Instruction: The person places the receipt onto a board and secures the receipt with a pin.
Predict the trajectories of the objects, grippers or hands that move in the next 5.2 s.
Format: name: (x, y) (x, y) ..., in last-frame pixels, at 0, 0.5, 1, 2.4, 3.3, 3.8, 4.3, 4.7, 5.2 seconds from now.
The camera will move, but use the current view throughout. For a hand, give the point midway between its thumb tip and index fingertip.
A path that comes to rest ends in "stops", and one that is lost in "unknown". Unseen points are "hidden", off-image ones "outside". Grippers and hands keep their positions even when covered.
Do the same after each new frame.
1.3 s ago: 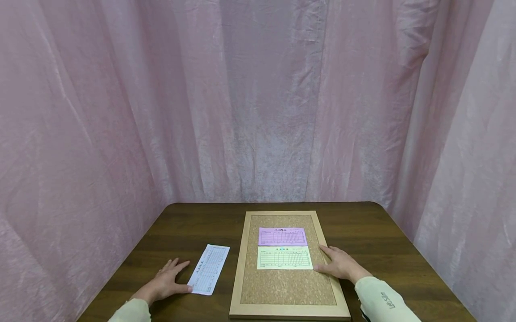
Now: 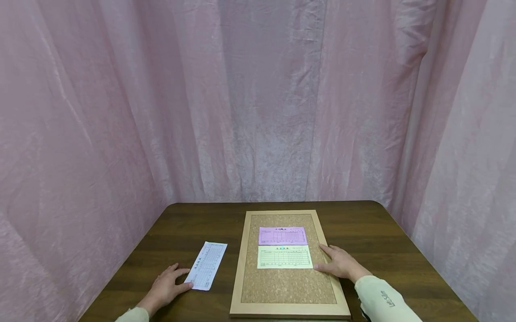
white paper receipt: (206, 266) (207, 266) (205, 265) (208, 265) (210, 256) (211, 239) (218, 232) (223, 229) (232, 226)
left hand: (191, 277) (190, 276) (188, 279) (184, 276) (183, 257) (185, 242) (191, 235) (196, 232) (205, 228)

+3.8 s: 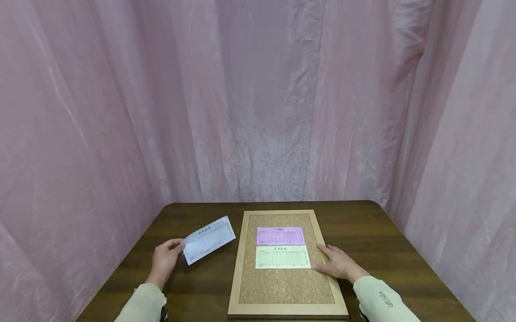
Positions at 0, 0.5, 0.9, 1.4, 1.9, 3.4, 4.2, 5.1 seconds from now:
white paper receipt: (209, 240) (216, 233) (221, 230) (230, 226) (242, 226) (275, 244) (279, 251) (282, 258)
left hand: (183, 243) (189, 236) (194, 233) (203, 229) (215, 228) (247, 240) (252, 245) (254, 251)

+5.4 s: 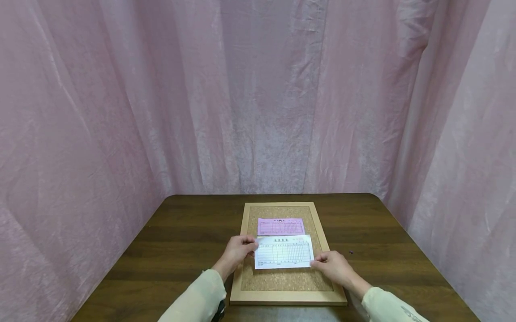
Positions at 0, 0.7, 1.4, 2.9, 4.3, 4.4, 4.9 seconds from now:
white paper receipt: (284, 252) (284, 261) (285, 268) (284, 273) stops
left hand: (255, 244) (256, 252) (257, 259) (257, 263) (256, 262) (257, 264) (258, 272)
right hand: (310, 264) (312, 276) (314, 282) (301, 273) unknown

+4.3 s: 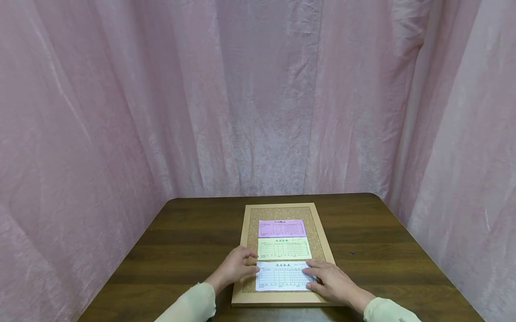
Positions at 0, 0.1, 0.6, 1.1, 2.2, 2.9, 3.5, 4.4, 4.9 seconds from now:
left hand: (256, 263) (258, 266) (258, 274) stops

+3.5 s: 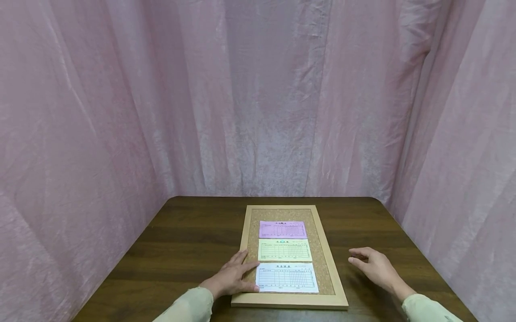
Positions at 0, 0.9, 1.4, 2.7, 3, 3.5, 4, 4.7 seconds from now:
right hand: (345, 254) (353, 250) (353, 250) (350, 258) (352, 259) (354, 263) (354, 258) (350, 258)

